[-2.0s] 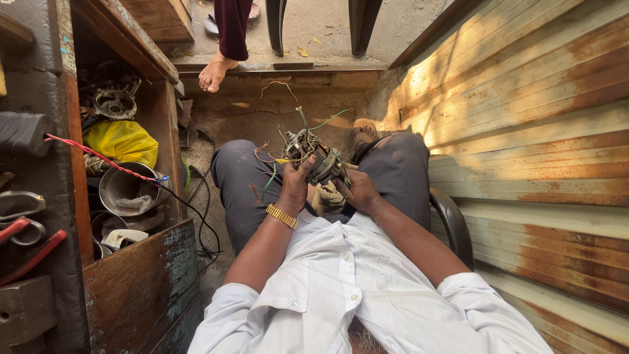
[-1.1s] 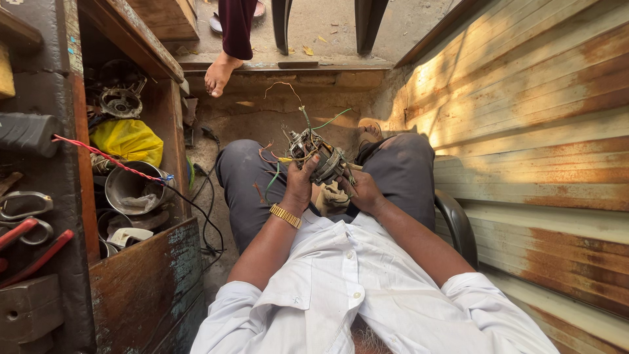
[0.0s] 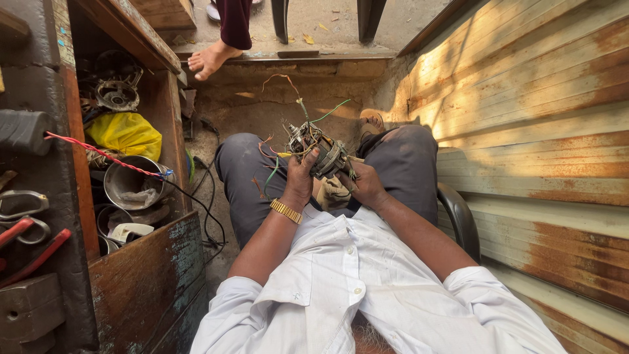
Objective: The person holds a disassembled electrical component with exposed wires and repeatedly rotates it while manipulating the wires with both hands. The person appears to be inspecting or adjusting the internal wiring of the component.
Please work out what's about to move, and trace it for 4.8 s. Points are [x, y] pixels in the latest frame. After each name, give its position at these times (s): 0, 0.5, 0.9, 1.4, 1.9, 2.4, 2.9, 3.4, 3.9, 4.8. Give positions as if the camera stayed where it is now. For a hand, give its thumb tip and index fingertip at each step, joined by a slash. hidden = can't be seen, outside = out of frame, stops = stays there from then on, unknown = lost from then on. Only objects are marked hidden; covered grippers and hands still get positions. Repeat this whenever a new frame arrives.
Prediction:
small electric motor with loose wires: [316, 149] [318, 149] [315, 149] [317, 149] [322, 99] [311, 92] [293, 86] [296, 87] [303, 89] [305, 88]
left hand: [318, 146]/[320, 141] [317, 145]/[321, 136] [316, 146]/[317, 138] [315, 144]/[320, 137] [291, 106]/[323, 86] [287, 99]/[321, 80] [273, 94]/[303, 77] [278, 92]/[309, 82] [285, 95]/[309, 86] [286, 94]/[311, 84]
right hand: [330, 171]/[328, 163] [334, 168]/[331, 164] [334, 170]/[335, 162] [336, 174]/[341, 161] [360, 153]/[372, 151] [343, 130]/[349, 125] [325, 117]/[324, 110] [327, 107]/[331, 96] [333, 110]/[342, 121] [329, 117]/[337, 112]

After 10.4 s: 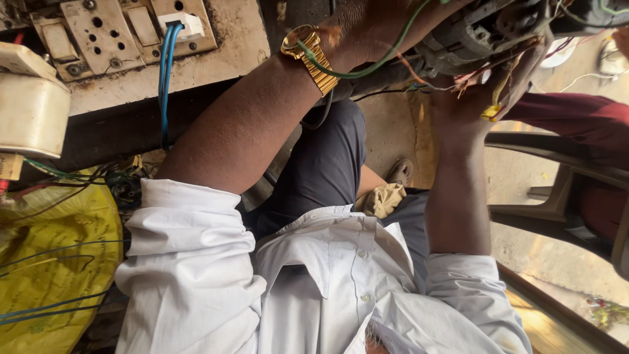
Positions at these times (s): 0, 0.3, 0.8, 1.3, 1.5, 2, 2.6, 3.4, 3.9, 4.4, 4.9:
small electric motor with loose wires: [491, 29] [499, 26] [489, 39] [492, 33] [507, 42] [587, 257] outside [518, 349] [494, 326] [486, 332] [486, 328]
left hand: [457, 29]/outside [472, 24]/outside unknown
right hand: [438, 72]/[511, 33] [443, 71]/[536, 36] [436, 70]/[526, 46] [456, 72]/[508, 39] [454, 69]/[513, 47] [551, 241]/outside outside [472, 341]/outside [454, 326]/outside [442, 338]/outside [448, 336]/outside

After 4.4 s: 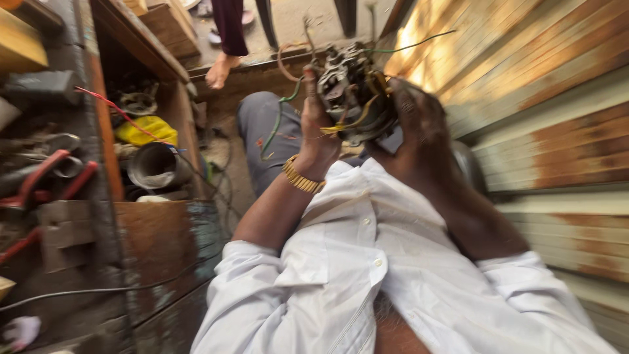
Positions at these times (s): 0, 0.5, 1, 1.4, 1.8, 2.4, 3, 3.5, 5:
small electric motor with loose wires: [356, 95] [348, 99] [348, 100] [349, 102] [351, 100] [352, 102] [349, 101] [347, 102] [347, 107]
left hand: [305, 73]/[345, 69] [294, 87]/[333, 68] [298, 89]/[338, 75] [299, 89]/[341, 76] [302, 88]/[343, 78] [315, 91]/[346, 83] [300, 88]/[342, 75] [299, 90]/[338, 79] [301, 97]/[340, 90]
right hand: [365, 140]/[398, 83] [355, 140]/[395, 88] [367, 139]/[399, 87] [361, 142]/[403, 89] [358, 143]/[402, 87] [360, 143]/[402, 89] [362, 140]/[399, 87] [362, 141]/[400, 89] [355, 150]/[400, 89]

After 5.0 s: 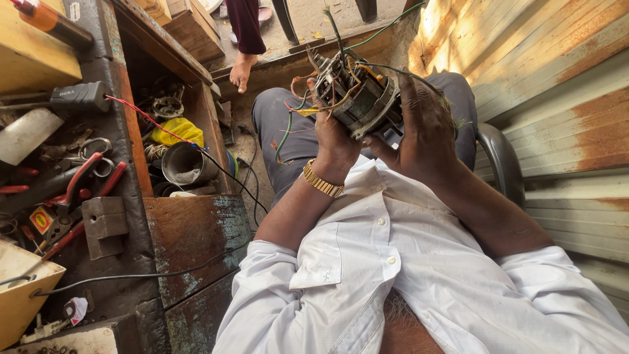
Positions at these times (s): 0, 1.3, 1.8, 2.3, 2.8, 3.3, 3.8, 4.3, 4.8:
small electric motor with loose wires: [356, 94] [358, 94] [357, 95] [364, 94] [364, 93] [366, 94] [366, 94] [366, 94] [373, 98]
left hand: [311, 88]/[350, 78] [315, 88]/[355, 76] [311, 88]/[354, 76] [320, 87]/[359, 73] [317, 84]/[357, 73] [319, 87]/[361, 75] [323, 91]/[358, 79] [323, 92]/[360, 81] [334, 90]/[364, 79]

